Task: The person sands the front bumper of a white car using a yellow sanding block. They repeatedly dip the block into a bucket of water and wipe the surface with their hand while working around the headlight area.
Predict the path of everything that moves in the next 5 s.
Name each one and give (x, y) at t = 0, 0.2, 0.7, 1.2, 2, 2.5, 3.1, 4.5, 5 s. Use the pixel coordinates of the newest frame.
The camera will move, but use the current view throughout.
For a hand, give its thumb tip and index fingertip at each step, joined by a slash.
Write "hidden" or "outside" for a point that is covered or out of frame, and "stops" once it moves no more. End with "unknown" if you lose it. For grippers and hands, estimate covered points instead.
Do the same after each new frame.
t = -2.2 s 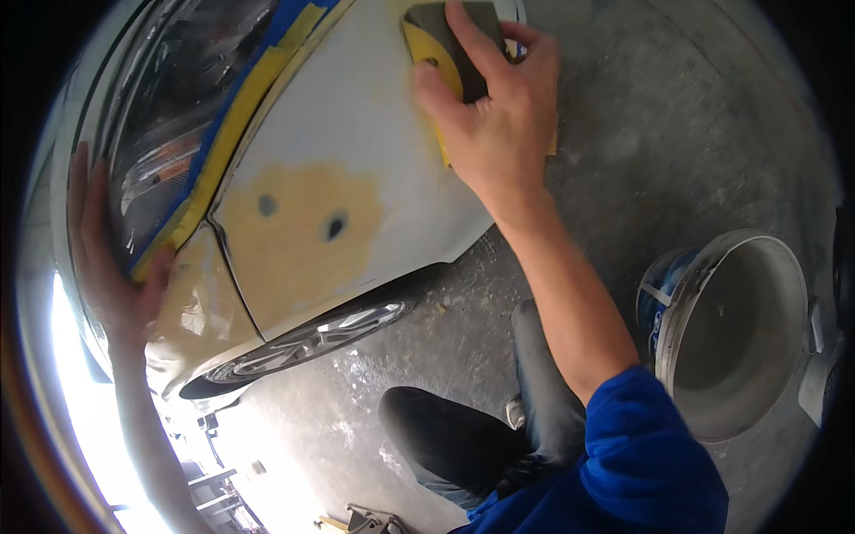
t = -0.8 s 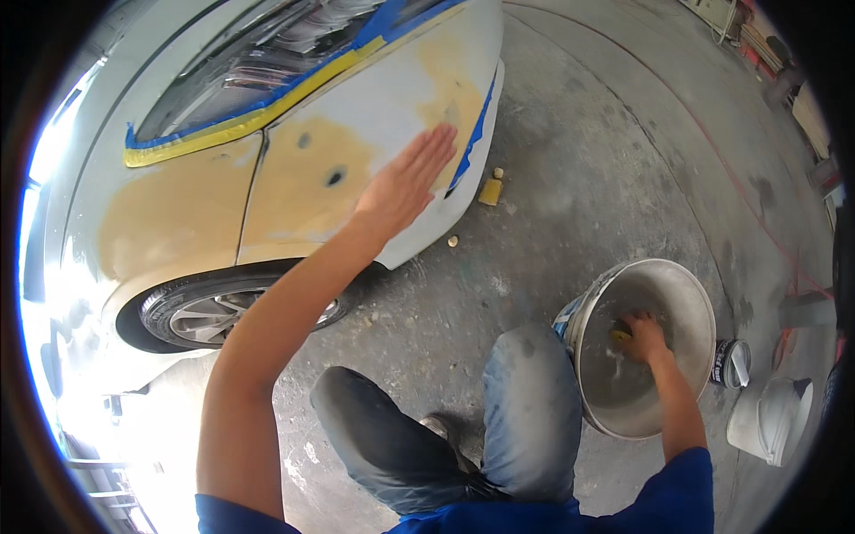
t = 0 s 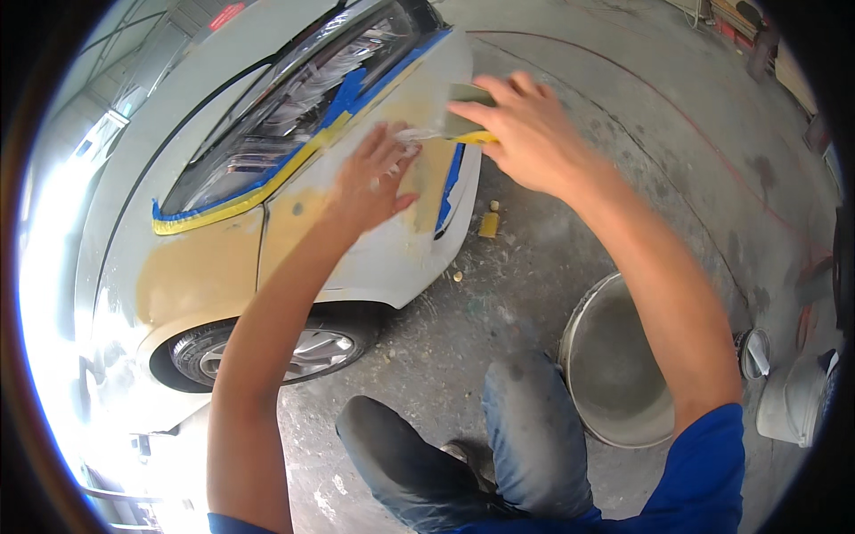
yellow sanding block with sandpaper: (473, 117) (574, 196) (587, 238) (719, 266) (530, 218) (517, 289) (481, 291) (427, 299) (410, 197)
left hand: (413, 197)/(415, 146) (432, 165)/(423, 114) (415, 234)/(424, 188) (410, 235)/(432, 203) (438, 256)/(452, 225) (506, 313)/(499, 266) (477, 282)/(472, 249) (431, 282)/(410, 241) (208, 189)/(218, 135)
right hand: (499, 144)/(461, 111) (579, 212)/(565, 173) (589, 249)/(587, 228) (713, 271)/(720, 253) (523, 184)/(528, 193) (529, 285)/(524, 284) (479, 288)/(489, 265) (420, 308)/(429, 272) (392, 225)/(412, 192)

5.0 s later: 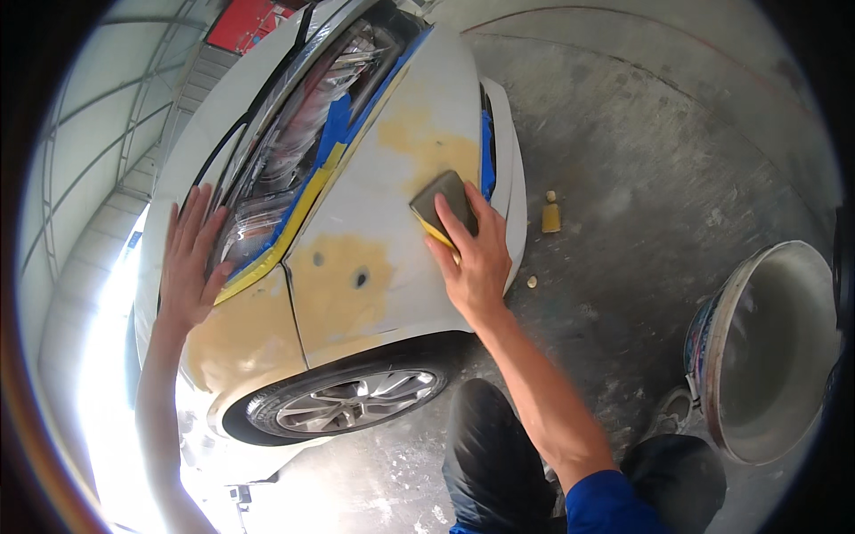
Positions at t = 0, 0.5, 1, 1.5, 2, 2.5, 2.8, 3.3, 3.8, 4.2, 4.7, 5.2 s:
yellow sanding block with sandpaper: (445, 214) (456, 247) (477, 292) (458, 237) (472, 246) (473, 180) (469, 193) (470, 184) (469, 123) (473, 115) (462, 117) (451, 89)
left hand: (230, 260)/(224, 207) (223, 267)/(213, 208) (217, 264)/(207, 205) unknown
right hand: (435, 249)/(444, 208) (440, 266)/(446, 234) (459, 304)/(469, 281) (451, 262)/(460, 232) (455, 270)/(466, 242) (468, 208)/(467, 171) (469, 209)/(468, 173) (469, 200)/(465, 169) (466, 153)/(463, 124) (466, 135)/(467, 112) (454, 142)/(457, 114) (445, 112)/(452, 90)

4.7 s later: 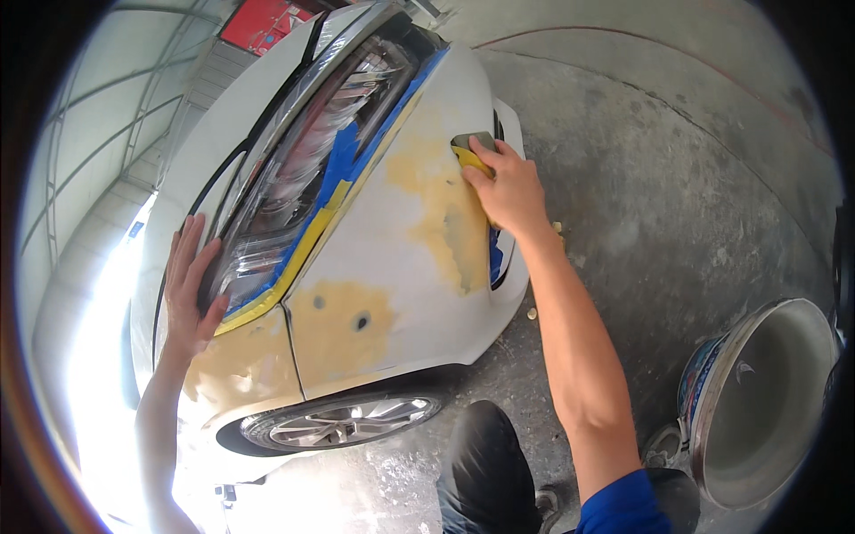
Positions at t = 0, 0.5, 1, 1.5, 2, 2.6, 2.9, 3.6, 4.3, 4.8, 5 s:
yellow sanding block with sandpaper: (473, 154) (464, 122) (487, 154) (402, 193) (431, 165) (412, 219) (433, 207) (450, 264) (718, 251) (552, 206) (519, 229)
left hand: (227, 294)/(216, 239) (235, 297)/(225, 244) (240, 305)/(229, 257) (238, 308)/(227, 260) (239, 299)/(230, 246) (233, 299)/(227, 250) (235, 299)/(227, 249) (237, 284)/(232, 233) (693, 314)/(687, 224) (544, 232)/(548, 193) (509, 262)/(517, 224)
right hand: (463, 180)/(468, 149) (456, 148)/(464, 123) (464, 144)/(482, 131) (390, 178)/(425, 144) (422, 154)/(460, 132) (402, 196)/(440, 167) (415, 200)/(455, 173) (449, 285)/(447, 219) unknown

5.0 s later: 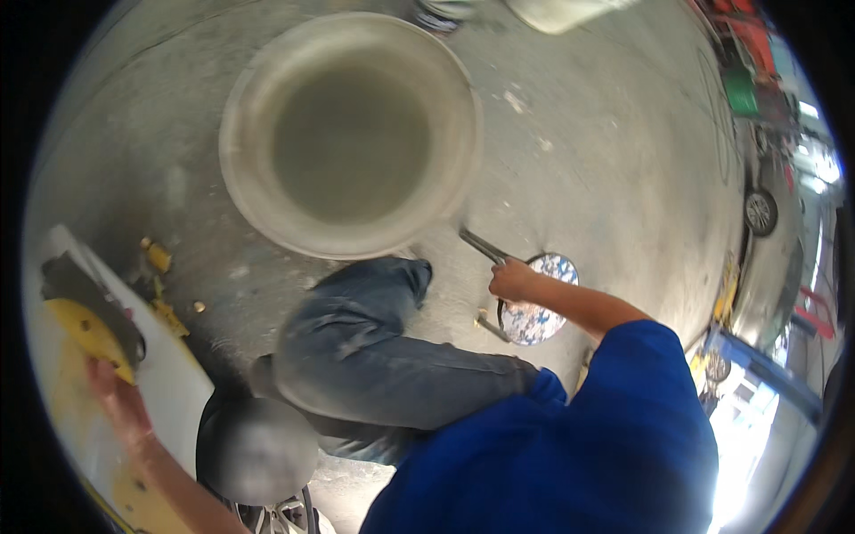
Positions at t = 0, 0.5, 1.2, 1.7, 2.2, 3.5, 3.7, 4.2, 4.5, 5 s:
yellow sanding block with sandpaper: (91, 324) (131, 340) (165, 101) (342, 34) (363, 42) (299, 41) (290, 41) (105, 161) (204, 93) (202, 95)
left hand: (103, 356)/(94, 315) (157, 373)/(120, 327) (178, 205)/(131, 193) (169, 454)/(125, 437) outside/(191, 522) (169, 469)/(127, 462) (168, 467)/(130, 457) (131, 394)/(92, 376) (91, 331)/(57, 325) (132, 359)/(96, 340)
right hand: (506, 302)/(503, 295) (463, 198)/(450, 189) (193, 109)/(191, 104) (332, 34)/(322, 33) (362, 46)/(344, 42) (337, 83)/(323, 76) (280, 58)/(253, 59) (128, 161)/(90, 161) (221, 103)/(198, 80) (216, 105)/(199, 82)

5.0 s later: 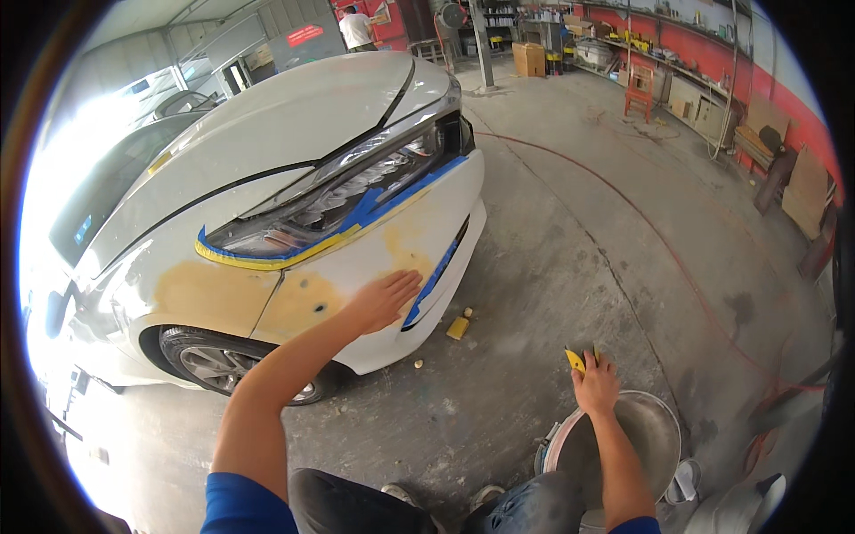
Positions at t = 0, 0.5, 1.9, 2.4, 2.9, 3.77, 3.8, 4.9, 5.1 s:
left hand: (399, 317)/(415, 283) (426, 294)/(433, 256) (425, 267)/(430, 225) unknown

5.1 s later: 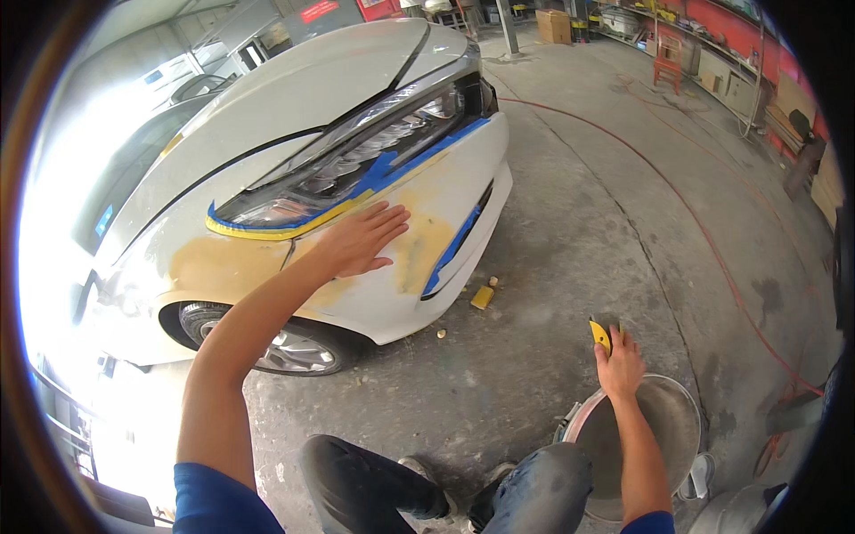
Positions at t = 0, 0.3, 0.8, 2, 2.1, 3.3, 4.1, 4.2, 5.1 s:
yellow sanding block with sandpaper: (604, 334) (594, 317) (414, 242) (434, 213) (444, 212) (427, 248) (413, 242) (444, 218) (526, 239)
left hand: (391, 262)/(404, 222) (305, 235)/(320, 200) (283, 229)/(302, 198) (276, 228)/(296, 195) (279, 227)/(299, 194) (294, 229)/(311, 197) (278, 230)/(298, 197) unknown
right hand: (599, 348)/(614, 328) (579, 314)/(601, 294) (404, 228)/(440, 218) (423, 203)/(453, 200) (422, 206)/(453, 205) (422, 225)/(453, 222) (407, 226)/(440, 220) (429, 205)/(459, 203) (527, 229)/(538, 221)

